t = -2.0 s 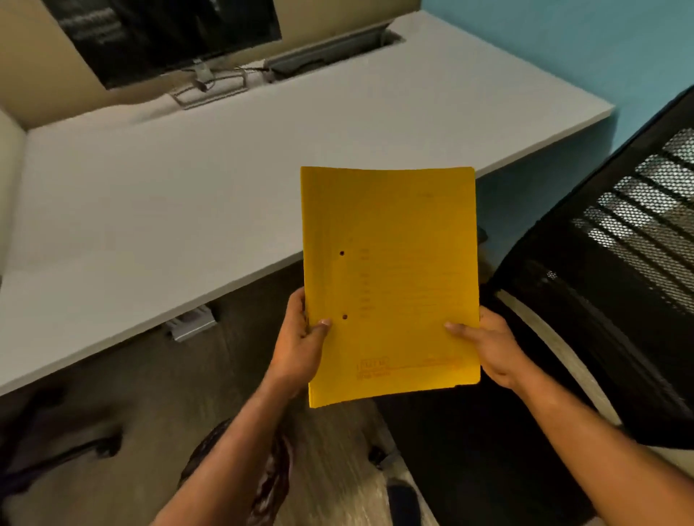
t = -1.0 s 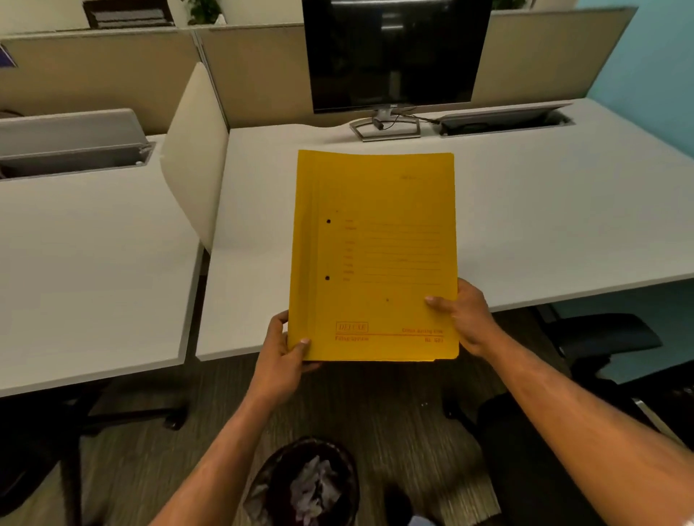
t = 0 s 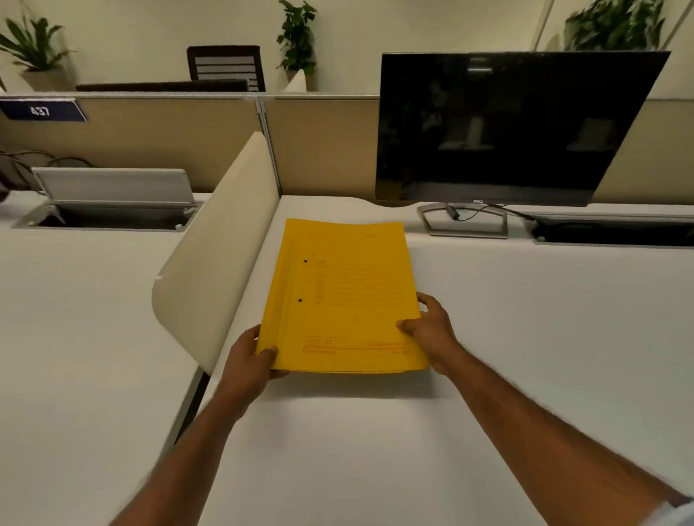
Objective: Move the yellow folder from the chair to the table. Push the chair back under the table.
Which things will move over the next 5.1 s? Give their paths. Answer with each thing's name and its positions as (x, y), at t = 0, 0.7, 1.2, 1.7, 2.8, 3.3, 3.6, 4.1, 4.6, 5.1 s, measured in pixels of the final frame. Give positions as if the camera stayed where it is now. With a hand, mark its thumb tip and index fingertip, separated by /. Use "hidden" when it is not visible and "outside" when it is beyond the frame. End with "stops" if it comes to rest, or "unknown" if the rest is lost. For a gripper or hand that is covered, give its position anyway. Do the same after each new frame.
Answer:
yellow folder: (344, 291) (328, 251) (324, 253) (334, 243) stops
left hand: (272, 345)/(269, 325) (265, 279)/(266, 279) (282, 290)/(264, 284) (296, 307)/(282, 285) outside/(315, 498) outside outside outside unknown
right hand: (398, 321)/(411, 295) (366, 264)/(376, 249) (353, 278)/(370, 261) (367, 301)/(381, 282) outside outside outside unknown

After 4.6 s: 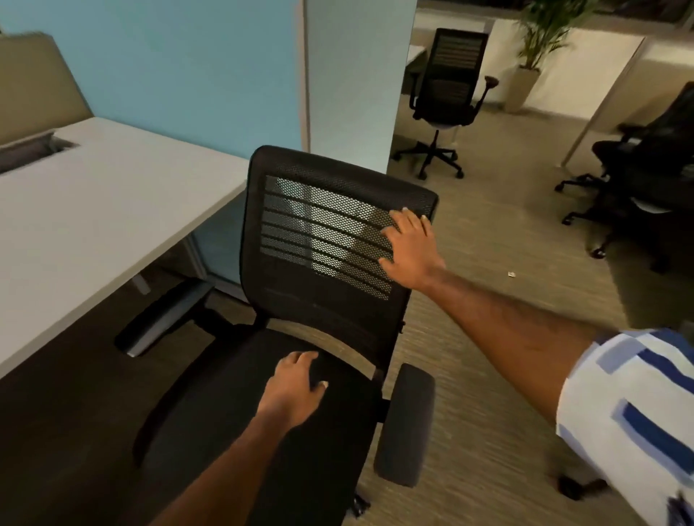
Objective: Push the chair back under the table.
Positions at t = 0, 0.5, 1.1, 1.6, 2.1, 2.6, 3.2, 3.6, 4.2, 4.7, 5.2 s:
black mesh-back office chair: (314, 325) (314, 325) (321, 328) (337, 350) (351, 369) (346, 372) (356, 359) (347, 356) (292, 374) (212, 393) (138, 422)
left hand: (327, 382)/(315, 347) (420, 408)/(395, 362) (413, 467)/(399, 406) outside/(363, 462) outside/(310, 501) (434, 442)/(391, 374) (541, 374)/(445, 312) (521, 385)/(426, 303) (403, 391)/(350, 316) (247, 388)/(219, 324) (45, 429)/(48, 365)
right hand: (381, 260)/(384, 231) (401, 234)/(398, 193) (420, 249)/(421, 208) (465, 250)/(471, 240) (484, 311)/(483, 297) (481, 289)/(483, 285) (459, 264)/(443, 255) (436, 266)/(422, 255) (355, 269)/(363, 252) (239, 275)/(258, 227) (99, 305)/(129, 278)

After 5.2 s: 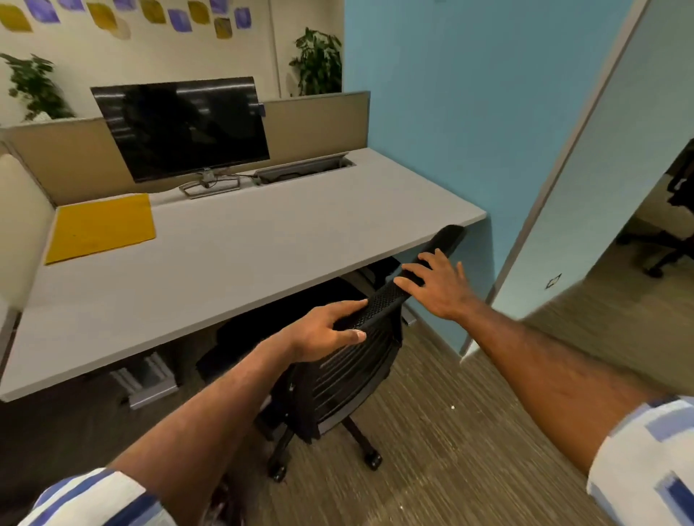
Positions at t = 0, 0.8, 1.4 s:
black mesh-back office chair: (336, 363) (310, 330) (306, 324)
left hand: (364, 332)/(366, 298) (250, 300)/(254, 280) (229, 296)/(236, 281)
right hand: (397, 277)/(403, 266) (347, 252)/(345, 244) (332, 254)/(334, 247)

